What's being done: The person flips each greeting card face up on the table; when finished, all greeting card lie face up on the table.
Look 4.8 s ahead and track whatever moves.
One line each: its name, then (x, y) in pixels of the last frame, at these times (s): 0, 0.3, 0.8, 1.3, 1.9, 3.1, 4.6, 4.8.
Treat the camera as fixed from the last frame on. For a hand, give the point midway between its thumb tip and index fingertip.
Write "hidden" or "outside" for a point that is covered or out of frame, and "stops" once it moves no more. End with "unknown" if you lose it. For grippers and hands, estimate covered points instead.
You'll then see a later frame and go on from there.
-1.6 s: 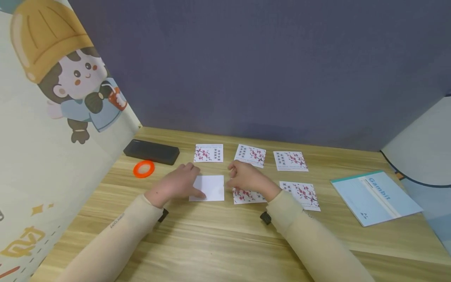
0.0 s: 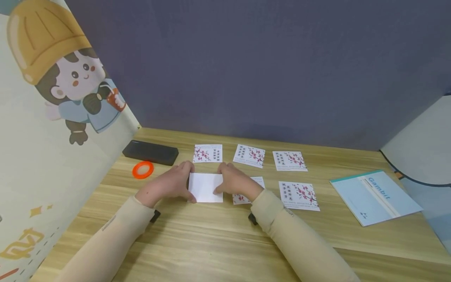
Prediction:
plum blossom greeting card: (206, 188) (206, 187) (207, 183) (209, 175) (210, 169) (216, 156) (218, 169) (217, 169)
left hand: (195, 188) (195, 186) (195, 177) (196, 167) (198, 162) (201, 165) (204, 183) (203, 180)
right hand: (217, 184) (217, 183) (219, 175) (222, 168) (224, 161) (230, 156) stops

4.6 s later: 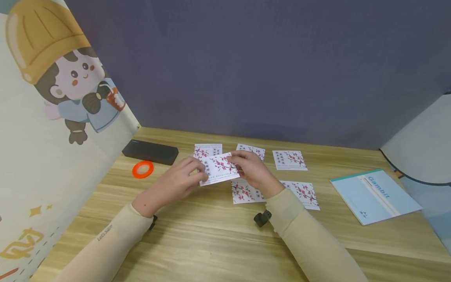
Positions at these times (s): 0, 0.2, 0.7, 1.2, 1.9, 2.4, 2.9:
plum blossom greeting card: (218, 168) (217, 168) (216, 162) (208, 171) (203, 186) stops
left hand: (204, 182) (203, 180) (190, 153) (195, 162) (194, 175) (196, 178) (196, 181)
right hand: (230, 155) (231, 155) (232, 151) (223, 162) (219, 181) (219, 180) (219, 175)

